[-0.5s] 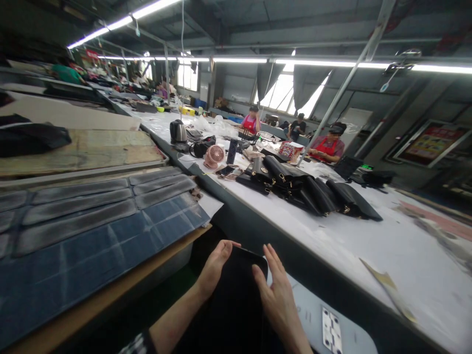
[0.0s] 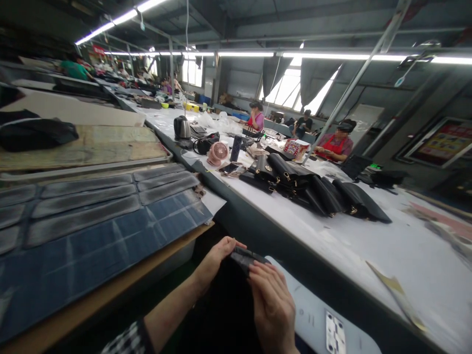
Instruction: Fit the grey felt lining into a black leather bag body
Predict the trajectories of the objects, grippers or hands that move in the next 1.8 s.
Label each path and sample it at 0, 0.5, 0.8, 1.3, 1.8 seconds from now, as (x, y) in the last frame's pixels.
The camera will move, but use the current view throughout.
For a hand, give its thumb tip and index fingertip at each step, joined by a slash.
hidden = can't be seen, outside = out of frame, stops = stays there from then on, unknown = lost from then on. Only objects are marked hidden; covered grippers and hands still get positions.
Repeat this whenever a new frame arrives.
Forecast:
black leather bag with grey felt lining: (235, 300) (242, 318) (238, 314) (237, 305) (239, 304)
left hand: (235, 238)/(244, 248) (245, 250)/(246, 249) (226, 232)/(246, 247) (247, 249)/(244, 247) (247, 249)/(243, 246)
right hand: (259, 279)/(247, 276) (272, 320)/(265, 313) (263, 284)/(267, 302) (251, 301)/(264, 295) (262, 290)/(262, 304)

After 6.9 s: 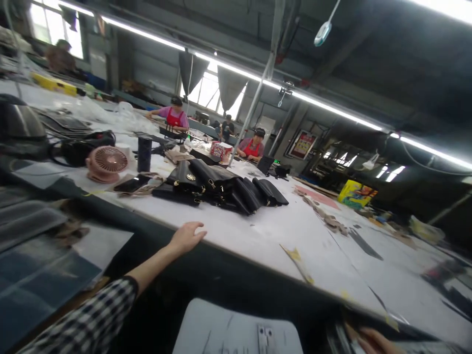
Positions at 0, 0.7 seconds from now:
left hand: (208, 232)/(206, 227) (205, 226)/(204, 217)

